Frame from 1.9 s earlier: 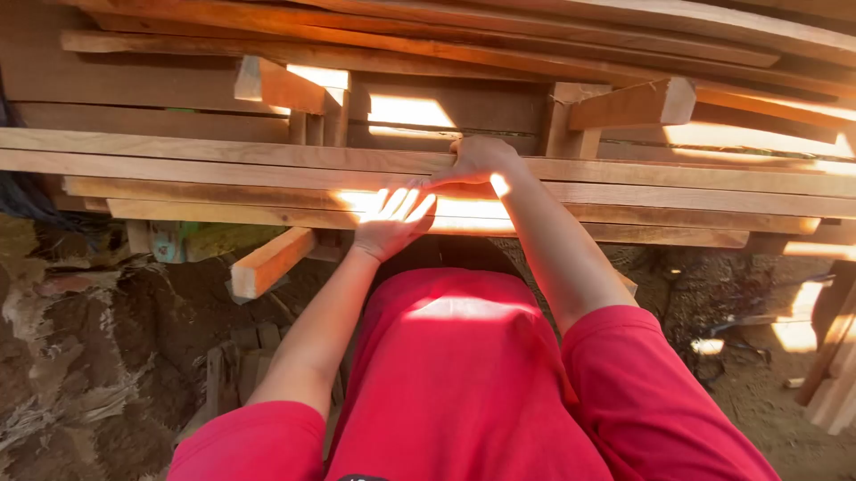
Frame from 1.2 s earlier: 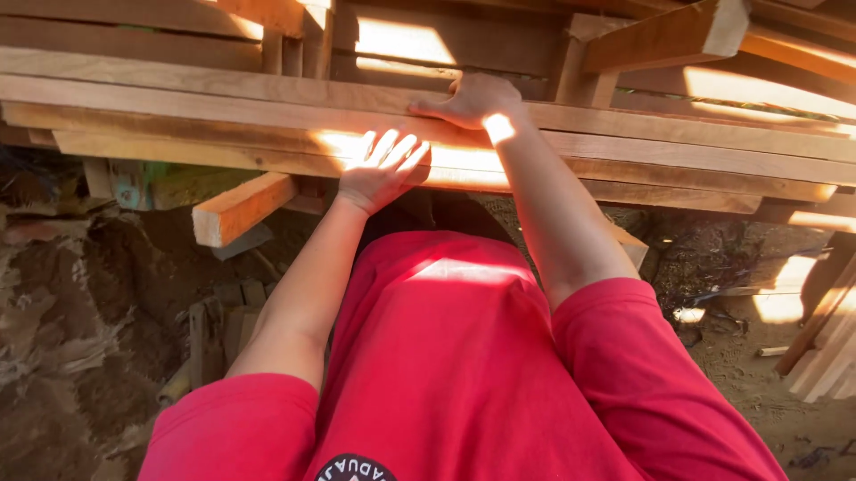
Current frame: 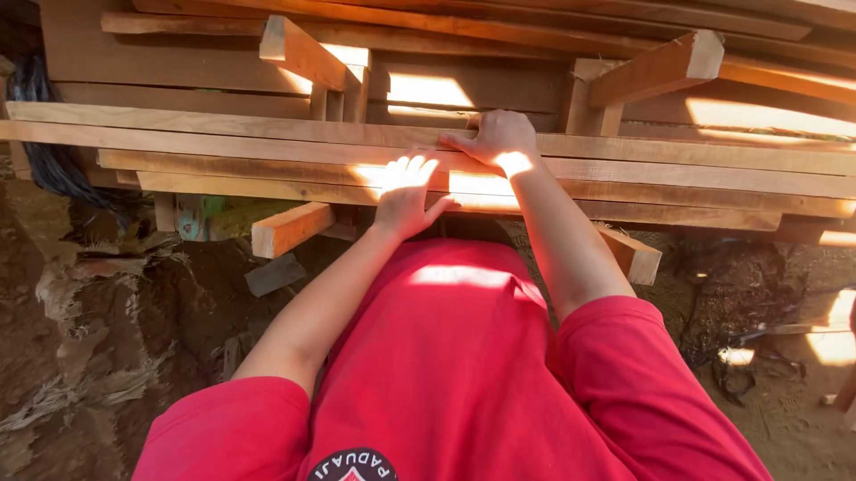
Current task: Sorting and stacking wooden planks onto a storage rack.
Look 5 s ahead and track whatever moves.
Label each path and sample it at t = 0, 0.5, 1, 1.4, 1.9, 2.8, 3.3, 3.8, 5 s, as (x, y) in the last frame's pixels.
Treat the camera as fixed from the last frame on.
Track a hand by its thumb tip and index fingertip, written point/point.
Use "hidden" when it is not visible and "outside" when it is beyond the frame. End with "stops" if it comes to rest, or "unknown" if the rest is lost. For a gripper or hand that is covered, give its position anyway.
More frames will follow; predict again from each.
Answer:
long pale wooden plank: outside outside outside outside outside (469, 83) (457, 98) (449, 104) (452, 179)
left hand: (454, 200)/(439, 161) (435, 132)/(421, 116) outside outside outside (433, 99)/(427, 65) (434, 97)/(417, 88) (427, 83)/(407, 98) (427, 191)/(415, 177)
right hand: (442, 141)/(474, 143) (444, 134)/(470, 132) outside outside outside (542, 86)/(553, 72) (516, 102)/(525, 82) (472, 93)/(504, 106) (485, 197)/(497, 186)

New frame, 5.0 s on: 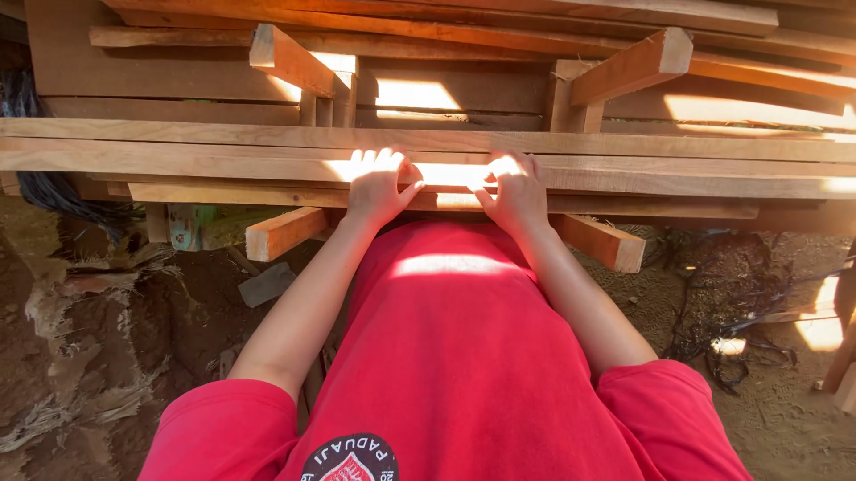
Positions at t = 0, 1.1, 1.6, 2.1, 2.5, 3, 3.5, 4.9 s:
long pale wooden plank: (445, 172) (437, 201) (442, 197) (453, 196) (449, 200) stops
left hand: (421, 183)/(410, 170) (425, 211)/(415, 188) (423, 207)/(418, 179) (424, 209)/(415, 195) (420, 209)/(414, 189) (418, 214)/(420, 186) (429, 212)/(420, 187) (430, 217)/(427, 192)
right hand: (478, 190)/(489, 179) (471, 210)/(487, 198) (473, 208)/(488, 192) (484, 211)/(495, 201) (476, 218)/(490, 199) (478, 219)/(480, 198) (474, 214)/(478, 203) (471, 220)/(476, 199)

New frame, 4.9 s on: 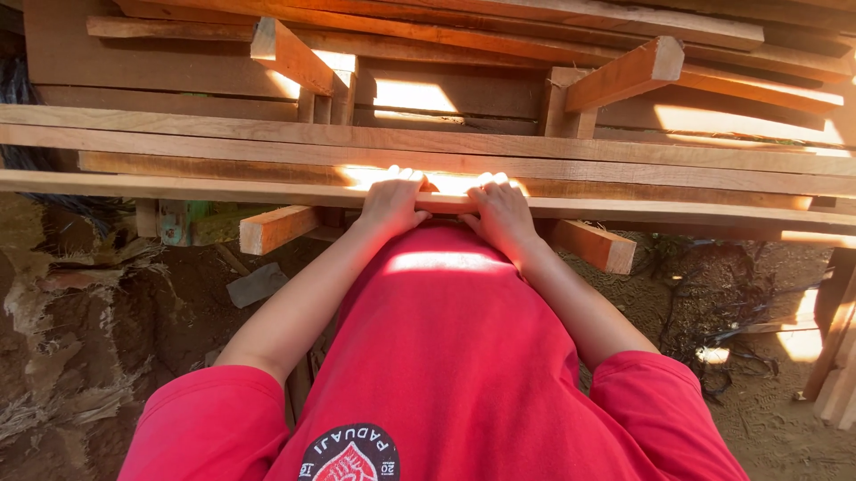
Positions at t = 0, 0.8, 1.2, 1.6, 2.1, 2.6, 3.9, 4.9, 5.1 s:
long pale wooden plank: hidden hidden hidden hidden hidden hidden outside (466, 82) (459, 93)
left hand: (427, 216)/(424, 191) (432, 213)/(431, 187) (417, 215)/(420, 187) (424, 213)/(423, 184) (433, 180)/(422, 159) (422, 134)/(411, 124) outside (397, 94)/(398, 61) (397, 104)/(397, 79)
right hand: (467, 219)/(473, 199) (461, 214)/(467, 198) (467, 219)/(470, 202) (460, 216)/(465, 196) (451, 183)/(455, 166) (456, 144)/(472, 122) outside (554, 99)/(550, 85) (520, 112)/(525, 87)

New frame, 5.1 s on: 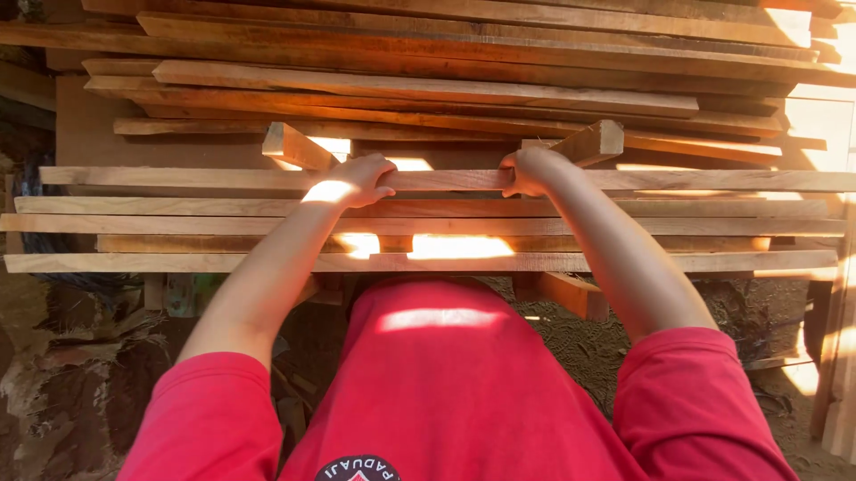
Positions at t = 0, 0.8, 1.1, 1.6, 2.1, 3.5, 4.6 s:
long pale wooden plank: (448, 179) (428, 192) (430, 195) (435, 249) (440, 249) (437, 254) (436, 246)
left hand: (393, 192)/(392, 169) (408, 181)/(390, 190) (412, 211)/(402, 189) (421, 261)/(406, 240) (419, 263)/(409, 236) (420, 262)/(407, 239) (417, 265)/(415, 241)
right hand: (504, 193)/(506, 170) (443, 192)/(473, 192) (451, 213)/(464, 189) (456, 259)/(474, 241) (454, 261)/(479, 253) (456, 261)/(480, 255) (454, 267)/(476, 256)

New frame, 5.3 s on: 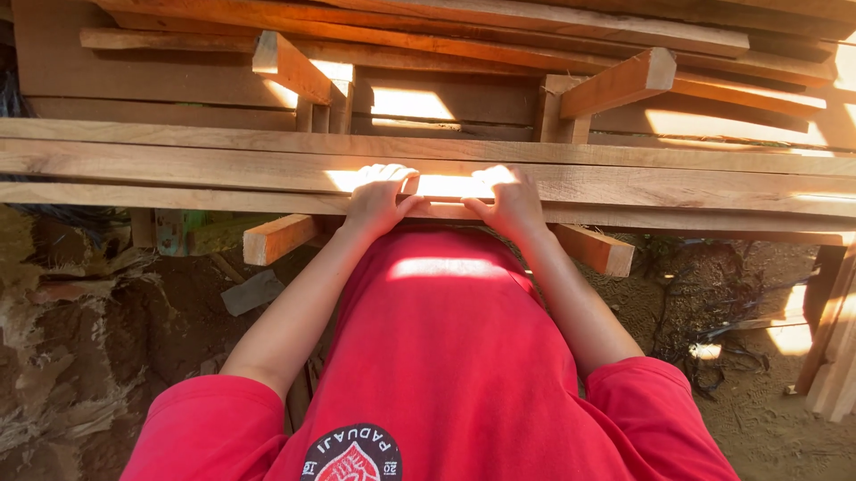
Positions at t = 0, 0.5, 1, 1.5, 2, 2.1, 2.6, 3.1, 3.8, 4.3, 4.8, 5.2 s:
long pale wooden plank: (441, 211) (441, 211) (441, 211) (441, 211) (441, 211) (441, 211) (441, 214) (439, 210) (432, 204) (425, 199) (433, 203) (436, 207)
left hand: (425, 196)/(419, 173) (422, 185)/(414, 159) (420, 199)/(417, 178) (422, 202)/(419, 179) (422, 195)/(415, 171) (424, 198)/(414, 170) (427, 223)/(414, 167) (426, 219)/(414, 162) (430, 216)/(414, 163) (435, 207)/(410, 171) (431, 211)/(412, 160) (440, 213)/(408, 184)
right hand: (460, 204)/(480, 185) (466, 198)/(477, 176) (455, 201)/(475, 190) (445, 199)/(471, 194) (448, 195)/(475, 198) (445, 196)/(471, 198) (454, 226)/(473, 201) (450, 222)/(473, 197) (429, 143)/(445, 148) (431, 143)/(446, 147) (438, 139)/(444, 141) (435, 148)/(453, 147)

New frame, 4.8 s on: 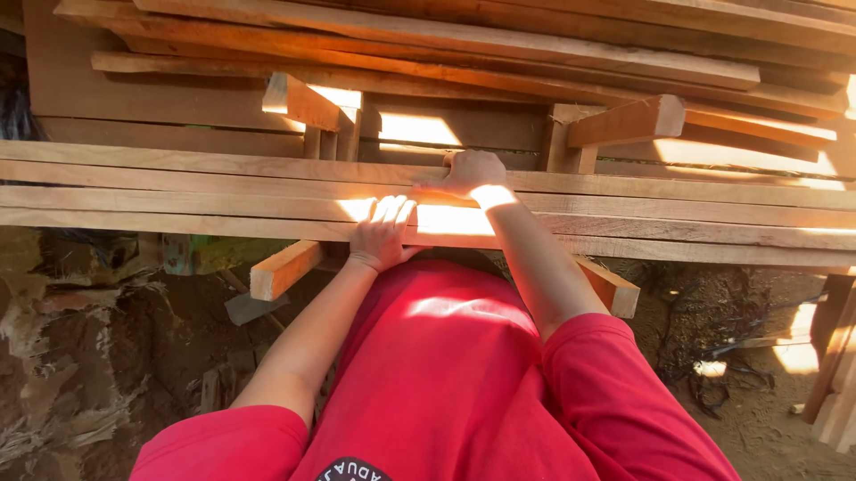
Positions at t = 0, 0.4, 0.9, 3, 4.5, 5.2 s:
long pale wooden plank: hidden hidden hidden outside (438, 157) (444, 167)
left hand: (436, 249)/(419, 199) (445, 254)/(414, 225) (440, 153)/(426, 133) unknown
right hand: (445, 183)/(451, 182) (442, 192)/(460, 187) (467, 96)/(485, 72) outside (466, 160)/(494, 159) (465, 182)/(496, 163)

